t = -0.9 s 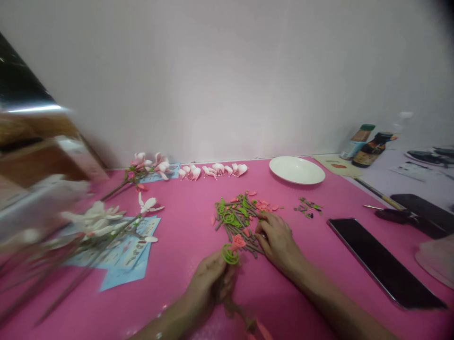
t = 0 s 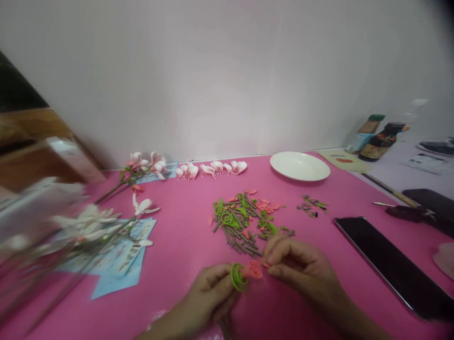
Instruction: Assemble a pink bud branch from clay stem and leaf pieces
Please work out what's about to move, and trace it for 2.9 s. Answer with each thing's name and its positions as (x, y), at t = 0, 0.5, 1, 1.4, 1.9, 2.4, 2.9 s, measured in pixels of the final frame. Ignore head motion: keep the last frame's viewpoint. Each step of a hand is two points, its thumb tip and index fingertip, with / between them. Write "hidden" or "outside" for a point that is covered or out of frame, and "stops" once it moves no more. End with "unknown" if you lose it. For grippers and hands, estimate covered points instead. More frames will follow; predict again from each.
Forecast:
small pink bud piece: (265, 265) (261, 276) stops
left hand: (237, 273)/(242, 288) (241, 279)/(243, 294) (240, 281)/(243, 295) (240, 281)/(243, 297) (240, 280)/(245, 294) stops
right hand: (266, 267)/(270, 269) (263, 271)/(262, 276) stops

